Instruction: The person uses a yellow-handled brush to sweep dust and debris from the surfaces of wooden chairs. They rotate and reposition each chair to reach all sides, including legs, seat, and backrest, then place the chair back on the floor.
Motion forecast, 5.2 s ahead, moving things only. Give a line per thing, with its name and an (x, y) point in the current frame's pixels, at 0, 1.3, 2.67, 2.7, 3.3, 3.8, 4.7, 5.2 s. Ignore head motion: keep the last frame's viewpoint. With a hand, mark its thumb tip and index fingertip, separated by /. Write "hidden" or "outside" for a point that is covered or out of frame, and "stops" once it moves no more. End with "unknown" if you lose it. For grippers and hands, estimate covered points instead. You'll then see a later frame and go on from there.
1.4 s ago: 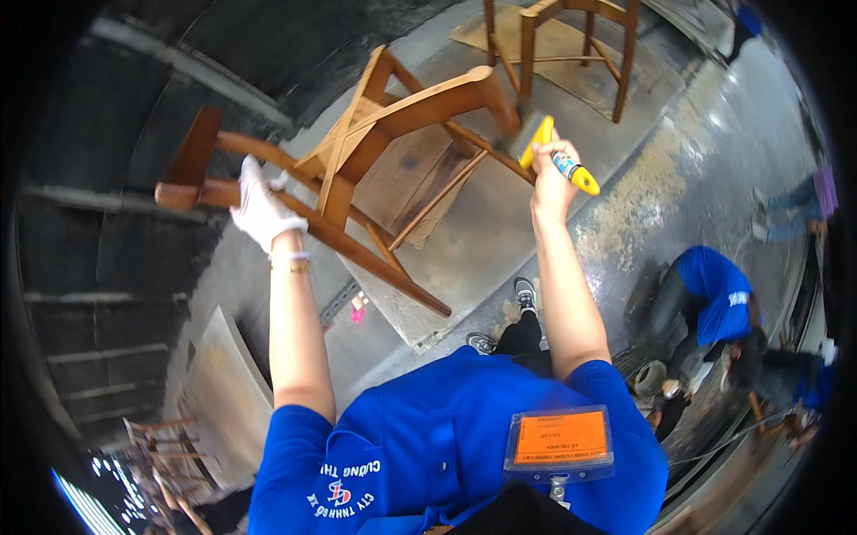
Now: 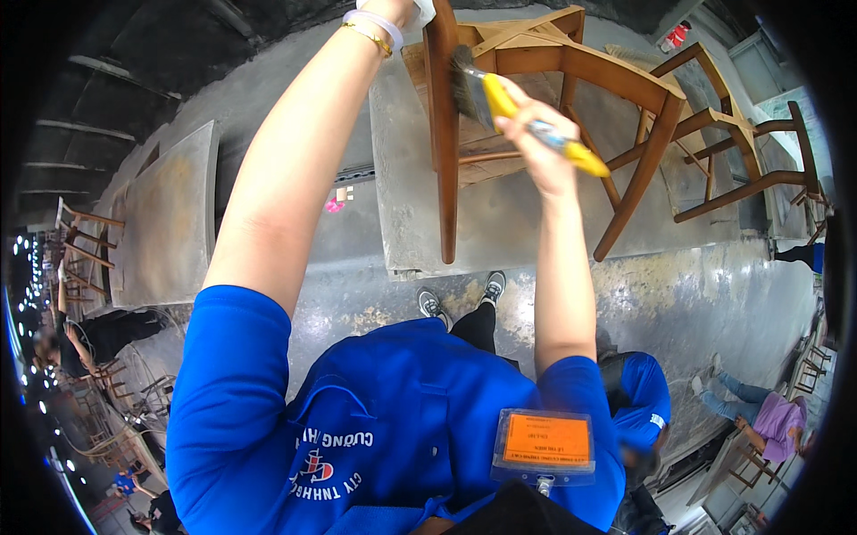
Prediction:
wooden chair frame: (516, 67) (539, 76) (557, 91) (558, 88) (567, 72) stops
yellow-handled brush: (516, 110) (496, 163) (652, 273) (656, 269) (692, 144) (666, 112) (570, 132) (676, 161)
left hand: outside outside (671, 104)/(669, 78) (674, 109)/(675, 81) (430, 248)/(423, 236) (361, 294)/(354, 290) (327, 293)/(322, 289) (354, 275)/(350, 271)
right hand: (498, 123)/(509, 134) (496, 169)/(497, 169) (650, 271)/(656, 274) (654, 268)/(661, 273) (680, 157)/(684, 172) (645, 123)/(648, 126) (567, 138)/(574, 152) (671, 175)/(674, 191)

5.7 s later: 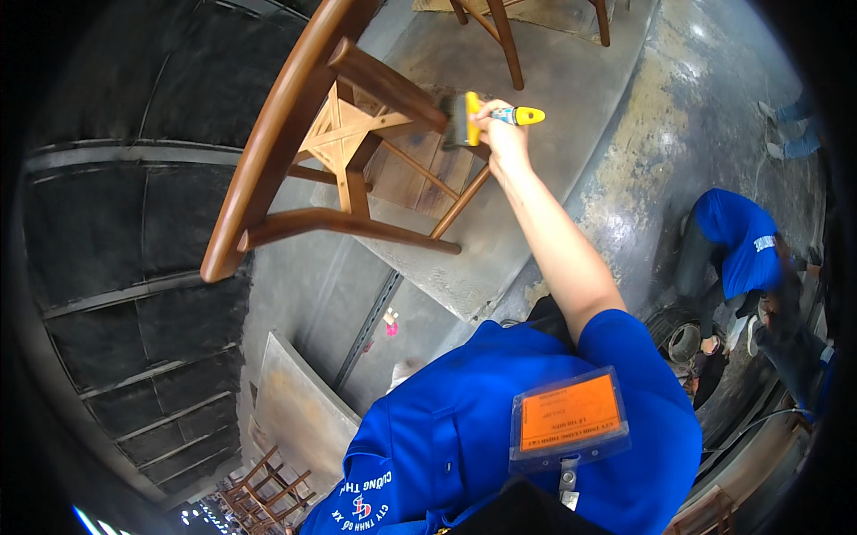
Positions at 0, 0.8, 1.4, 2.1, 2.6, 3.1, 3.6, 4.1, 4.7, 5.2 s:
wooden chair frame: (345, 140) (344, 133) (331, 133) (315, 131) (316, 139) (314, 124) (316, 120) (348, 105) (367, 103) (363, 106)
yellow-handled brush: (482, 118) (527, 119) (567, 153) (463, 85) (519, 130) (540, 116) (511, 97) (403, 106) (461, 188) (499, 230)
left hand: (422, 363)/(417, 362) (240, 170)/(255, 178) (216, 147)/(228, 156) (227, 145)/(237, 149) (226, 138)/(236, 143) (225, 131)/(231, 139) (234, 120)/(248, 131) (218, 99)/(228, 94) (220, 69)/(243, 70) (211, 59)/(215, 79)
right hand: (474, 120)/(484, 119) (533, 119)/(545, 117) (565, 146)/(566, 143) (443, 93)/(448, 91) (523, 149)/(524, 156) (541, 127)/(555, 132) (510, 110)/(523, 110) (417, 115)/(435, 105) (455, 188)/(466, 191) (490, 231)/(492, 232)

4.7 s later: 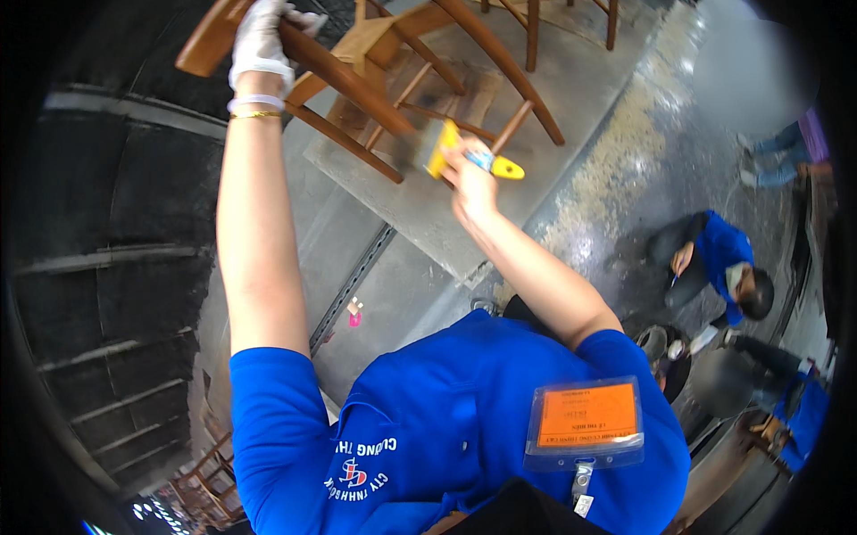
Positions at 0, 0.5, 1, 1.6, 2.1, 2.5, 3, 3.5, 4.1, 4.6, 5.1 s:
wooden chair frame: (382, 60) (376, 69) (374, 59) (374, 51) (382, 38) outside outside outside (451, 1) outside outside
yellow-handled brush: (453, 152) (480, 207) (481, 209) (472, 160) (515, 125) (582, 121) (643, 131) (614, 105) (602, 59) outside (521, 17)
left hand: outside outside/(256, 7) outside/(251, 6) outside/(270, 3) outside/(277, 1) outside outside (488, 6)/outside (425, 88)/(415, 96) (389, 61)/(366, 65) (356, 35)/(344, 34)
right hand: (447, 152)/(457, 156) (471, 208)/(473, 208) (478, 215)/(483, 217) (463, 169)/(473, 170) (518, 145)/(513, 137) (583, 127)/(587, 123) (645, 134)/(647, 129) (613, 109)/(619, 106) (604, 58)/(614, 60) outside (511, 21)/(517, 22)

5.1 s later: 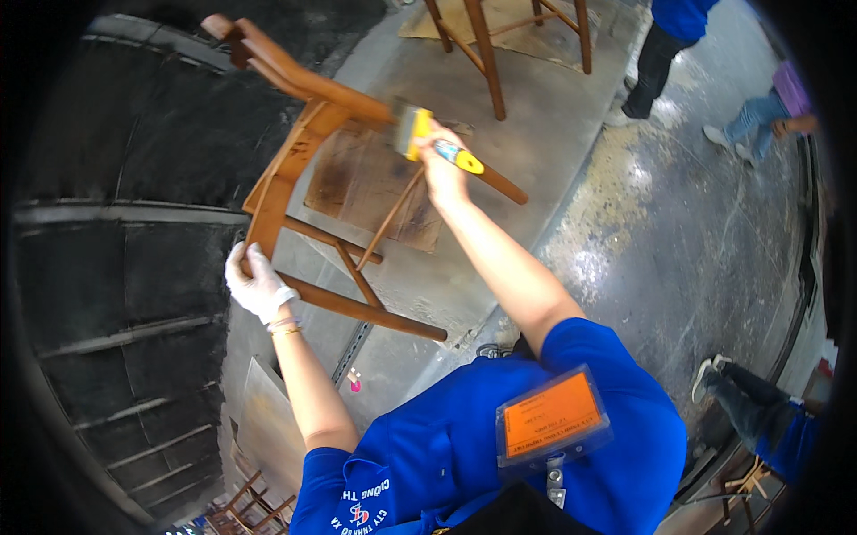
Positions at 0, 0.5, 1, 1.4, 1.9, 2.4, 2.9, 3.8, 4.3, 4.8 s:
wooden chair frame: (315, 160) (316, 155) (312, 155) (301, 158) (299, 164) (319, 192) (348, 211) (339, 162) (334, 122) (337, 108)
yellow-handled brush: (428, 138) (481, 160) (414, 131) (317, 230) (297, 233) (450, 323) (498, 330) (412, 222) (421, 200) (456, 178)
left hand: (253, 247)/(244, 246) (241, 233)/(235, 234) (253, 238)/(244, 238) (254, 256)/(253, 242) (205, 254)/(236, 223) (248, 211)/(250, 201) (266, 212)/(256, 202) (295, 207)/(281, 196) (288, 216)/(273, 201) (304, 195)/(284, 191)
right hand: (418, 146)/(422, 148) (465, 165)/(464, 168) (407, 144)/(405, 150) (327, 238)/(337, 240) (319, 241)/(319, 247) (464, 329)/(459, 333) (499, 335)/(495, 335) (414, 233)/(414, 232) (428, 209)/(426, 210) (467, 187)/(463, 187)

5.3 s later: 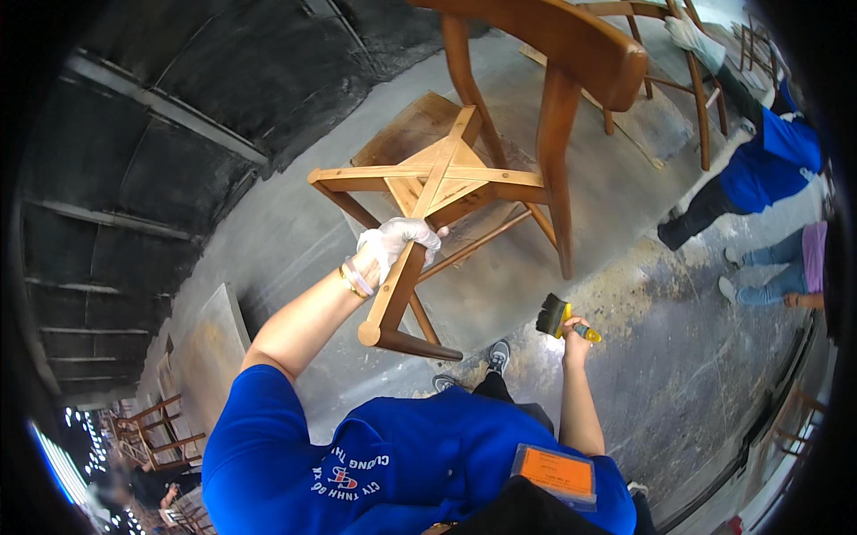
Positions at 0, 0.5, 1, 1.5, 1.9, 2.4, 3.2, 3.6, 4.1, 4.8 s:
wooden chair frame: (445, 181) (448, 174) (453, 179) (458, 168) (458, 170) (456, 172) (459, 187) (448, 181) (467, 175) (450, 169)
yellow-handled brush: (565, 321) (593, 332) (639, 161) (274, 119) (468, 25) (515, 118) (410, 165) (401, 158) (553, 320) (558, 292)
left hand: (433, 241)/(431, 242) (487, 216)/(481, 220) (540, 243)/(531, 237) (409, 286)/(377, 261) (418, 282)/(395, 257) (419, 280)/(393, 255) (422, 283)/(394, 256) (420, 275)/(393, 248) (432, 294)/(410, 267) (382, 223)/(375, 190)
right hand: (561, 326)/(565, 325) (589, 334)/(595, 337) (632, 171)/(634, 175) (292, 132)/(284, 136) (463, 40)/(457, 42) (523, 132)/(520, 129) (408, 155)/(402, 157) (416, 167)/(412, 167) (544, 329)/(549, 339) (548, 309)/(545, 307)

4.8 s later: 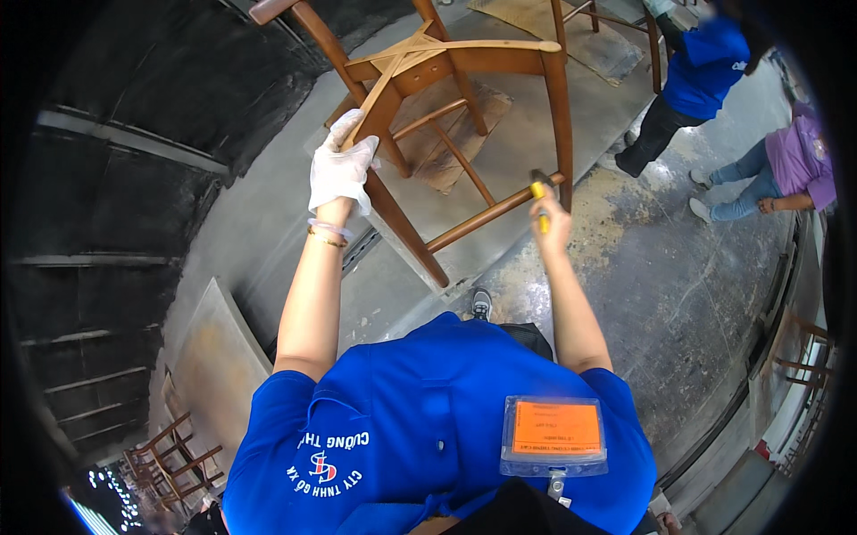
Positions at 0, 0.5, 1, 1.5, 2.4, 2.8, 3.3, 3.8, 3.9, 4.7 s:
wooden chair frame: (428, 87) (423, 86) (417, 75) (426, 67) (435, 110) (446, 109) (438, 55) (459, 44) (463, 48) (476, 46)
yellow-handled brush: (540, 198) (536, 174) (552, 146) (404, 136) (469, 237) (481, 217) (548, 95) (576, 145) (576, 153) (605, 232)
left hand: (375, 140)/(364, 116) (359, 97)/(349, 81) (360, 76)/(353, 65) (349, 51)/(340, 58) (347, 27)/(355, 29) (356, 28)/(360, 27) (372, 33)/(376, 33) (382, 46)/(384, 45) (388, 54)/(390, 52) (394, 51)/(393, 54)
right hand: (534, 216)/(531, 213) (525, 187)/(520, 192) (544, 160)/(539, 164) (417, 146)/(432, 146) (472, 241)/(481, 237) (487, 216)/(494, 215) (544, 103)/(543, 95) (571, 156)/(572, 154) (571, 168)/(574, 167) (596, 237)/(595, 238)

